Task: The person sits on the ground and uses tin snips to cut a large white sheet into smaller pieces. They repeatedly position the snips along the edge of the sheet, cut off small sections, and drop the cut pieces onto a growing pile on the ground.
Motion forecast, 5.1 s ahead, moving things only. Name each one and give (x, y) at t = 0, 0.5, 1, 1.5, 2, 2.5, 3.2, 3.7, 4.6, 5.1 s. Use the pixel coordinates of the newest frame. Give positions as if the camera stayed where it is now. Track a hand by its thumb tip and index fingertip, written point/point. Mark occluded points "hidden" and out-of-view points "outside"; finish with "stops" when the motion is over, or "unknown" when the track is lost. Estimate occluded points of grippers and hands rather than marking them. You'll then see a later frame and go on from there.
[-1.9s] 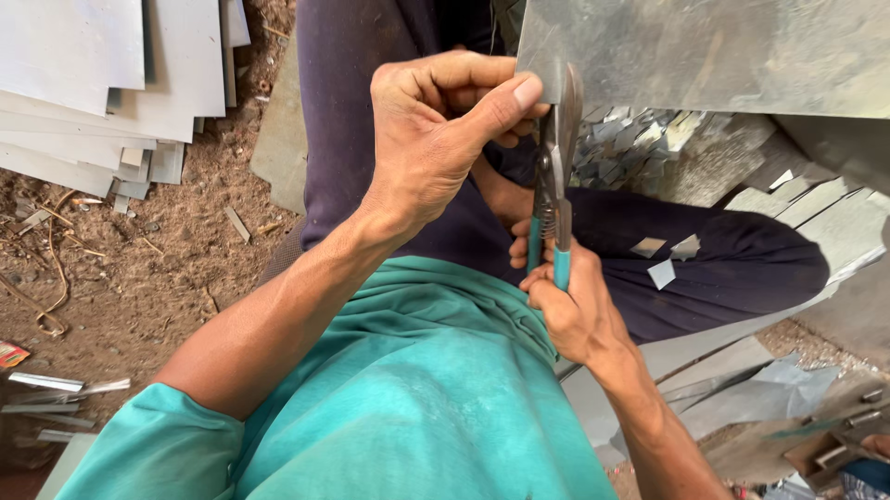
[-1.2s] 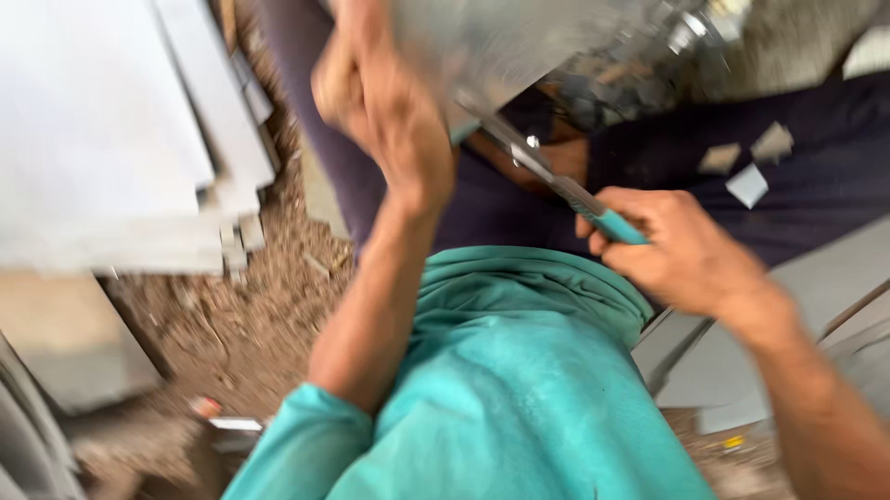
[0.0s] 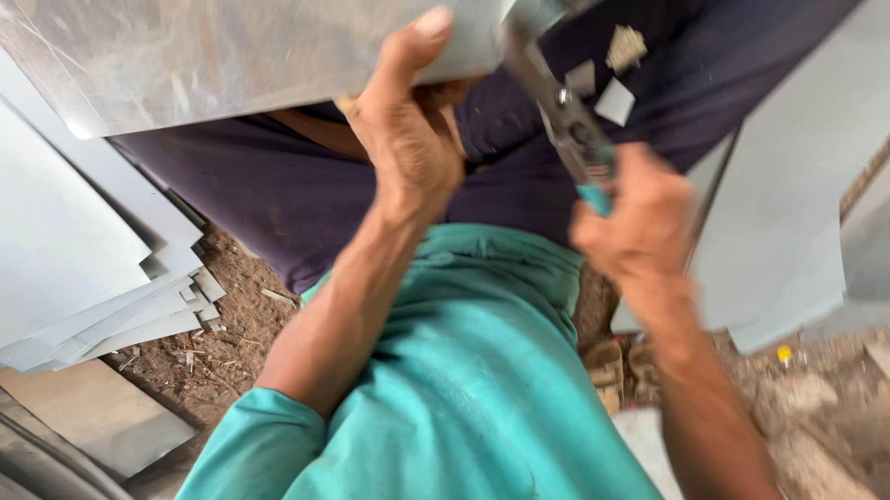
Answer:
tin snips with teal handles: (563, 114) (569, 125) (487, 145) (469, 118) (545, 164) (597, 122) (600, 90) (574, 131) (396, 139) (346, 118)
large metal sheet with white back: (236, 56) (336, 24) outside outside (493, 22) outside outside outside outside outside
left hand: (456, 10)/(467, 5) (431, 82)/(416, 48) (356, 85)/(358, 68) (345, 65)/(353, 86) outside/(405, 24) (594, 15)/(608, 11) outside outside (185, 121)/(195, 98) (191, 107)/(196, 93)
right hand: (586, 177)/(588, 181) (598, 216)/(592, 208) (510, 256)/(484, 219) (493, 220)/(476, 212) (582, 240)/(560, 220) (555, 227)/(537, 176) (624, 186)/(619, 178) (573, 212)/(558, 208) (452, 259)/(422, 219) (402, 234)/(380, 206)

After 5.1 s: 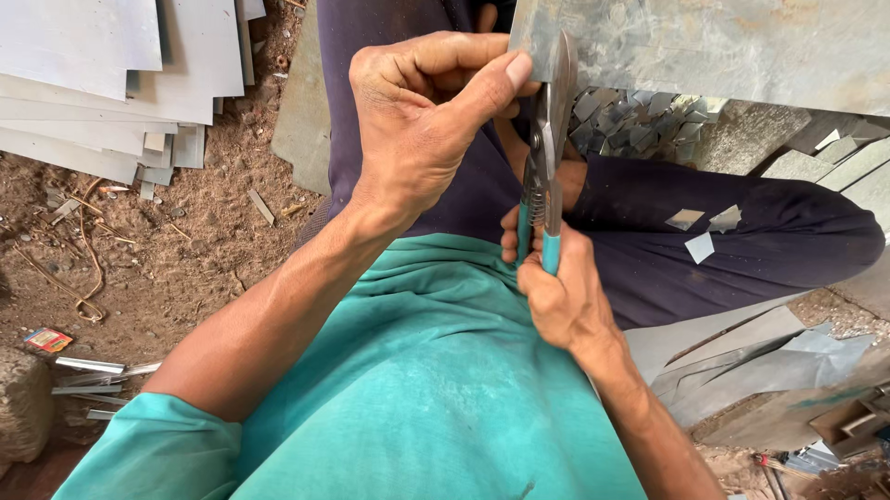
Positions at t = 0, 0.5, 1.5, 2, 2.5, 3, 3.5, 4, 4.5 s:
tin snips with teal handles: (545, 153) (559, 178) (628, 220) (654, 240) (640, 239) (596, 177) (589, 181) (643, 258) (650, 242)
large metal sheet with white back: (709, 49) (677, 71) outside outside (686, 93) (732, 106) (705, 137) (584, 96) outside
left hand: (510, 76)/(518, 67) outside/(494, 18) (677, 163)/(683, 145) (703, 139)/(677, 136) outside (638, 71)/(641, 59) (646, 43)/(625, 60) (682, 96)/(634, 141) (714, 194)/(706, 177)
right hand: (529, 272)/(509, 233) (561, 283)/(557, 276) (567, 280)/(561, 264) (632, 304)/(629, 297) (579, 310)/(566, 297) (549, 275)/(532, 225) (550, 261)/(538, 253) (599, 321)/(591, 283) (579, 299)/(580, 260)

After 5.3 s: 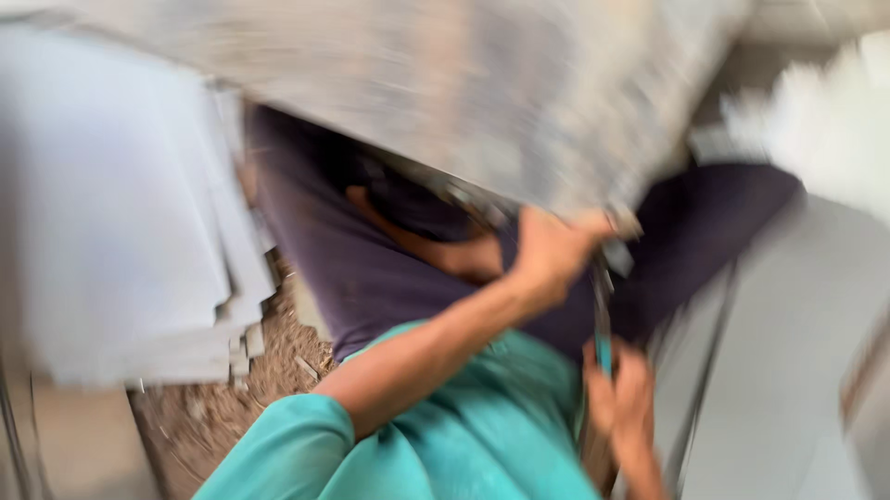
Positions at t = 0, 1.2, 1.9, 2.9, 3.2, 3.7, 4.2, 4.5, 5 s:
tin snips with teal handles: (602, 308) (608, 268) (470, 229) (485, 205) (604, 259) (610, 252) (633, 242) (632, 249) (564, 256)
large metal sheet with white back: (473, 83) (267, 213) stops
large rust-stained metal sheet with white back: hidden outside (477, 67) (502, 102) (451, 159) (460, 153) (451, 135) (492, 134) (612, 147)
left hand: (621, 221)/(614, 207) (205, 46)/(202, 39) (358, 168)/(365, 157) (375, 122)/(384, 117) (505, 166)/(525, 173) (589, 184)/(601, 173) (566, 133)/(571, 141) (555, 209)/(541, 174) (496, 175)/(501, 170)
right hand: (593, 361)/(595, 353) (609, 333)/(610, 325) (495, 314)/(467, 279) (511, 265)/(511, 263) (585, 339)/(575, 306) (570, 330)/(565, 293) (651, 295)/(662, 292) (607, 321)/(604, 318) (561, 340)/(544, 307)

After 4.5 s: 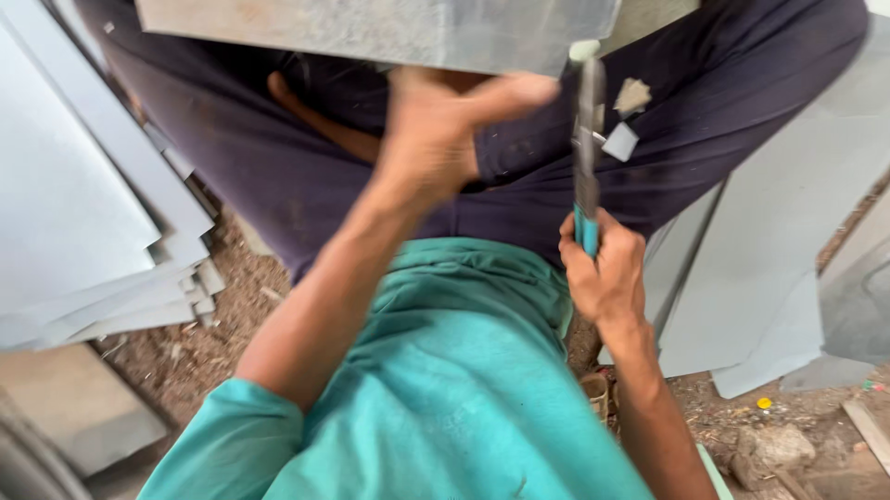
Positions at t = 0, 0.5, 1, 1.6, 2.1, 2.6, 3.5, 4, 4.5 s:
tin snips with teal handles: (588, 153) (510, 178) (486, 141) (591, 208) (609, 184) (605, 170) (595, 182) (480, 160) (314, 117)
large rust-stained metal sheet with white back: (382, 31) (548, 25) (546, 21) (477, 35) (456, 4) outside outside outside outside
left hand: (489, 122)/(464, 76) (403, 90)/(410, 81) (421, 81)/(416, 97) (485, 44)/(479, 107) (609, 91)/(621, 91) (600, 54)/(602, 50) outside outside (134, 79)/(140, 58)
right hand: (568, 244)/(564, 240) (519, 279)/(496, 241) (496, 244)/(480, 232) (575, 291)/(563, 267) (553, 271)/(550, 231) (587, 240)/(584, 246) (581, 259)/(576, 252) (498, 243)/(483, 235) (351, 214)/(332, 181)

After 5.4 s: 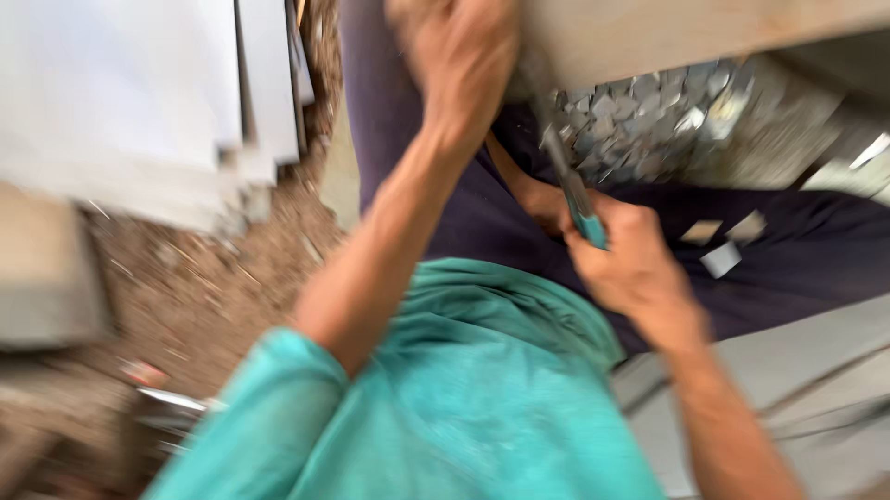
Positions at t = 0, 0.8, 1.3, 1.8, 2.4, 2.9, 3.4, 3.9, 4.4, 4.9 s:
tin snips with teal handles: (562, 160) (629, 223) (620, 218) (658, 258) (591, 222) (596, 200) (590, 227) (660, 256) (657, 249) (630, 246)
large rust-stained metal sheet with white back: (681, 31) (613, 77) (619, 83) (562, 63) (745, 149) (736, 151) (732, 157) (524, 28) (510, 30) outside
left hand: outside/(466, 8) (676, 169)/(679, 154) (694, 173)/(688, 151) (654, 191)/(651, 160) (588, 123)/(592, 119) (602, 129)/(594, 133) (592, 68)/(591, 78) (705, 185)/(703, 193) (695, 195)/(701, 184) (712, 158)/(700, 148)
right hand: (577, 230)/(571, 222) (573, 305)/(570, 253) (569, 275)/(564, 261) (615, 309)/(609, 301) (569, 320)/(556, 286) (566, 289)/(549, 261) (570, 310)/(564, 306) (593, 320)/(590, 275) (595, 297)/(588, 281) (609, 297)/(606, 291)

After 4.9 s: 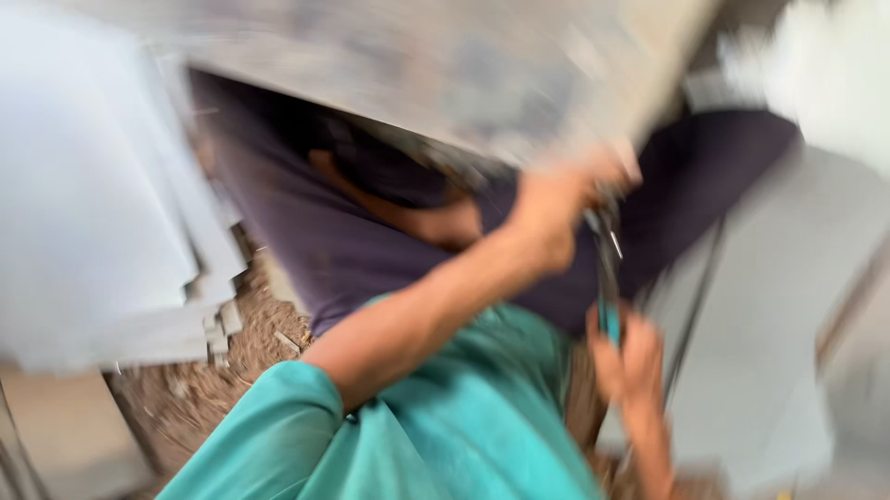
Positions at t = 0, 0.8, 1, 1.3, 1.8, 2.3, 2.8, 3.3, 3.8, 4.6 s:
tin snips with teal handles: (606, 271) (635, 261) (634, 265) (620, 264) (511, 232) (461, 204) (470, 202) (623, 275) (610, 251) (617, 246)
large rust-stained metal sheet with white back: (445, 69) (197, 238) stops
large marbled grey metal sheet: hidden outside outside outside (452, 14) (438, 82) (470, 88) (460, 143) (471, 137) (467, 149)
left hand: (613, 171)/(606, 165) (38, 111)/(61, 87) (66, 76)/(85, 66) (185, 51)/(187, 51) (349, 153)/(357, 144) (359, 169)/(369, 160) (340, 114)/(358, 148) (568, 180)/(576, 183) (587, 193)/(595, 177) (496, 193)/(488, 183)
right hand: (598, 325)/(599, 321) (627, 331)/(632, 320) (628, 332)/(630, 322) (622, 334)/(623, 327) (521, 311)/(514, 304) (480, 284)/(467, 258) (486, 268)/(486, 267) (577, 358)/(571, 311) (576, 334)/(569, 304) (603, 330)/(598, 324)

